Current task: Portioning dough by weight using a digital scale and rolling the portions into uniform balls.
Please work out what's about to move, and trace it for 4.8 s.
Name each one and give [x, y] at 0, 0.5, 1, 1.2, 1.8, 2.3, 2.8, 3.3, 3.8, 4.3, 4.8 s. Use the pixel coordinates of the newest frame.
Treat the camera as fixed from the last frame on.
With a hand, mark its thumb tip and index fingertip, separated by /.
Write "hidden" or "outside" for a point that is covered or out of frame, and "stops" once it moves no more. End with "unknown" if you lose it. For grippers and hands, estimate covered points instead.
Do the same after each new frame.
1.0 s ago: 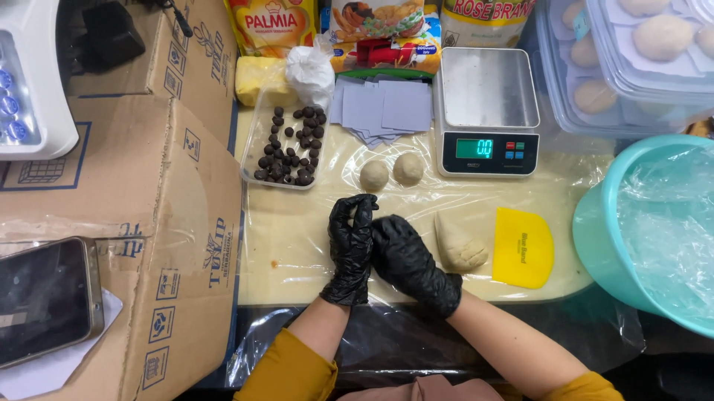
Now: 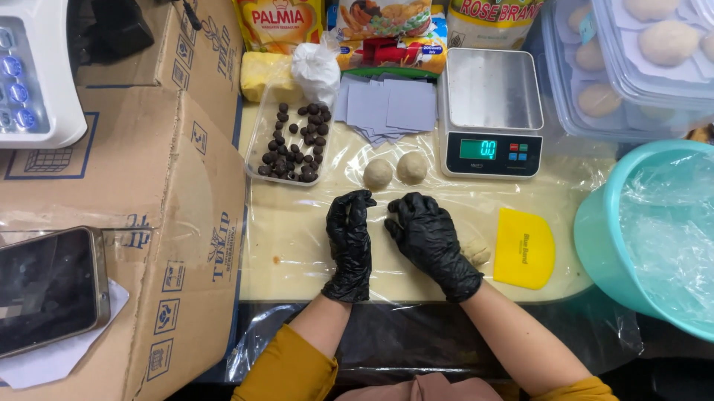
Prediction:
round dough ball: hidden hidden [354, 181] [340, 177] stops
yellow plastic dough scraper: [524, 248] [524, 248] [524, 248] [524, 248] [524, 248] [526, 257] [527, 272] [551, 285] [534, 301] [539, 320] [566, 260]
large lump of dough: [473, 247] [473, 247] [473, 247] [473, 247] [473, 247] [473, 247] [473, 247] [473, 247] [473, 248] [509, 236] [476, 238]
small scrap of dough: hidden hidden [341, 210] [344, 213] [379, 220] [400, 233] [423, 240] [437, 221] hidden hidden hidden
left hand: [360, 198]/[365, 194] [331, 199]/[341, 192] [327, 205]/[335, 192] [331, 208]/[336, 192] [399, 215]/[387, 207] [424, 228]/[414, 216] [442, 242]/[433, 228] [443, 240]/[452, 208] [449, 241]/[474, 221] [499, 250]/[491, 221] [466, 257]/[453, 221]
right hand: [389, 226]/[390, 207] [392, 254]/[391, 232] [347, 200]/[342, 165] [340, 192]/[334, 165] [499, 241]/[535, 197] [489, 273]/[530, 211] [487, 288]/[511, 215] [531, 272]/[534, 242] [520, 286]/[529, 247] [522, 315]/[516, 273] [548, 257]/[563, 221]

